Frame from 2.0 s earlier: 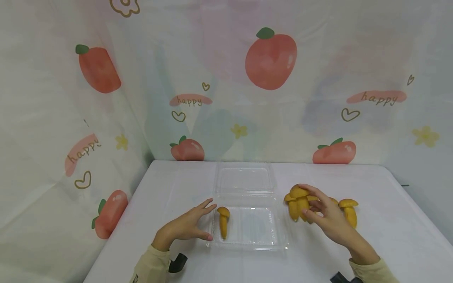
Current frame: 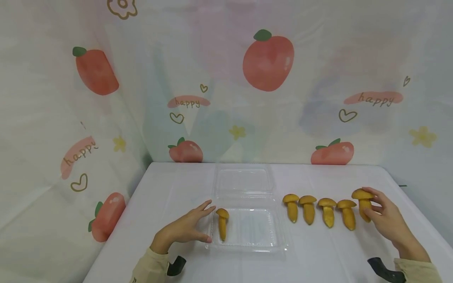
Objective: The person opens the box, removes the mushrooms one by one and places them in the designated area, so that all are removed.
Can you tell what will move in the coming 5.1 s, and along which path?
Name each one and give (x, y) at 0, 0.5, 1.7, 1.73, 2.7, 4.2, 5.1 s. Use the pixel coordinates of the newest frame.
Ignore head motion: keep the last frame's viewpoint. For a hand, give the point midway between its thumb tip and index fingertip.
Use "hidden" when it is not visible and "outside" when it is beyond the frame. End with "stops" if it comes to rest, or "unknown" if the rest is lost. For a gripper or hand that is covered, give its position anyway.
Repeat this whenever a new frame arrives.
yellow mushroom: (365, 204) (373, 211) (368, 215) stops
right hand: (370, 196) (379, 202) (377, 207) (377, 207) (378, 193) (297, 203) (265, 207)

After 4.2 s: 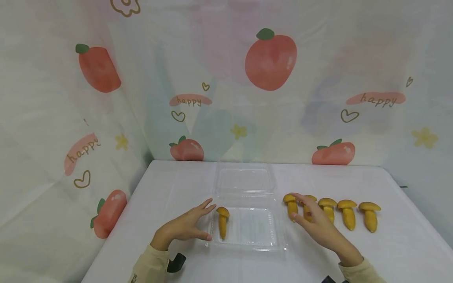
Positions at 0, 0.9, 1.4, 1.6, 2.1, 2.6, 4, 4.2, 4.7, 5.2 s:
yellow mushroom: (223, 221) (223, 221) (223, 221) (223, 221) (223, 221) (222, 222) (250, 205) (253, 206) (265, 202) (279, 200)
right hand: (297, 203) (265, 206) (250, 210) (244, 213) (234, 218) (229, 219) (254, 202) (257, 203) (273, 198) (283, 199)

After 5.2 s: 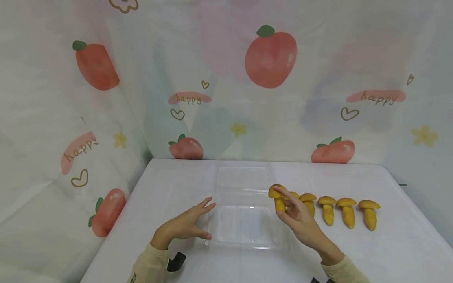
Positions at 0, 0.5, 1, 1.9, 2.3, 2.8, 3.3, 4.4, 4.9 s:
yellow mushroom: (279, 199) (292, 200) (310, 197) (354, 194) (366, 195) (373, 200) (386, 202) (393, 215) (392, 216)
right hand: (283, 198) (296, 197) (314, 193) (356, 189) (365, 189) (375, 192) (390, 193) (401, 209) (401, 210)

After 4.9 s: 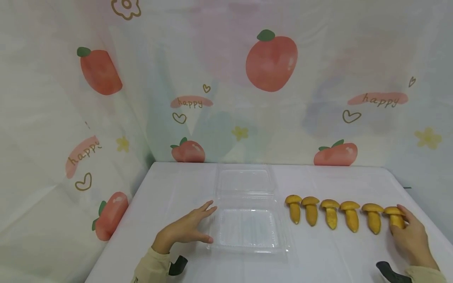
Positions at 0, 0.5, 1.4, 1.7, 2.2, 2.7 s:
right hand: (405, 213) (406, 213) (404, 211) (406, 210) (409, 207) (398, 198)

